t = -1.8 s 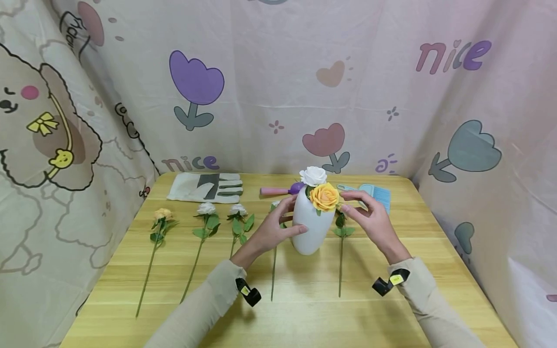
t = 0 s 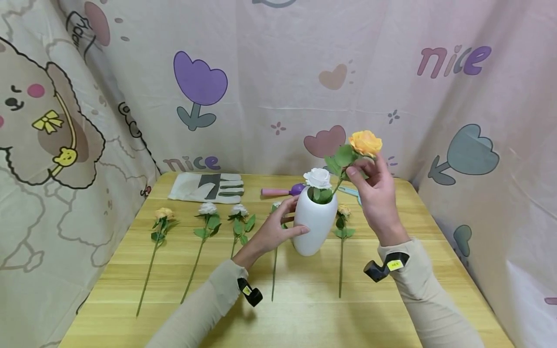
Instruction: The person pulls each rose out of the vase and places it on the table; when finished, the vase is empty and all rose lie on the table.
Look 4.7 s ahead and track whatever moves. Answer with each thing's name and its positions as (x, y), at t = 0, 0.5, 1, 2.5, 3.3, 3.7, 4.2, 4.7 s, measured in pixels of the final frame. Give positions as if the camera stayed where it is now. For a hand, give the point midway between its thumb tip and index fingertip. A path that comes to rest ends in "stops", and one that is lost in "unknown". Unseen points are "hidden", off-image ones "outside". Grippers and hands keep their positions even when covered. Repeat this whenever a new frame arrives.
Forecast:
large yellow rose: (365, 146) (367, 143) (396, 113) (386, 202) (378, 221) stops
right hand: (349, 157) (347, 168) (360, 145) (383, 227) (377, 235) (376, 202) (327, 205) (314, 191)

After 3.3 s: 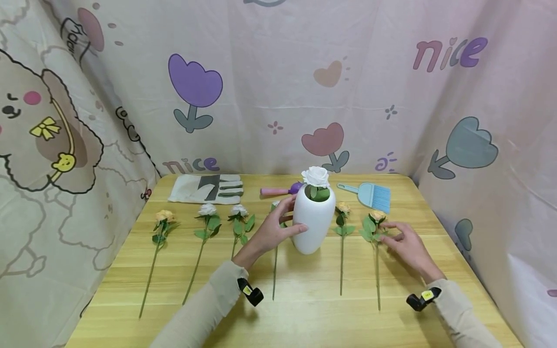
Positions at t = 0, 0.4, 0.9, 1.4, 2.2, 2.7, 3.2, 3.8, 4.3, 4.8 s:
white rose: (316, 178) (316, 178) (316, 178) (316, 169) (345, 129) (338, 124) (339, 126) (395, 82) (474, 102) (433, 177)
right hand: (377, 231) (374, 199) (324, 202) (311, 189) (333, 153) (351, 146) (328, 161) (363, 127) (429, 145) (421, 210)

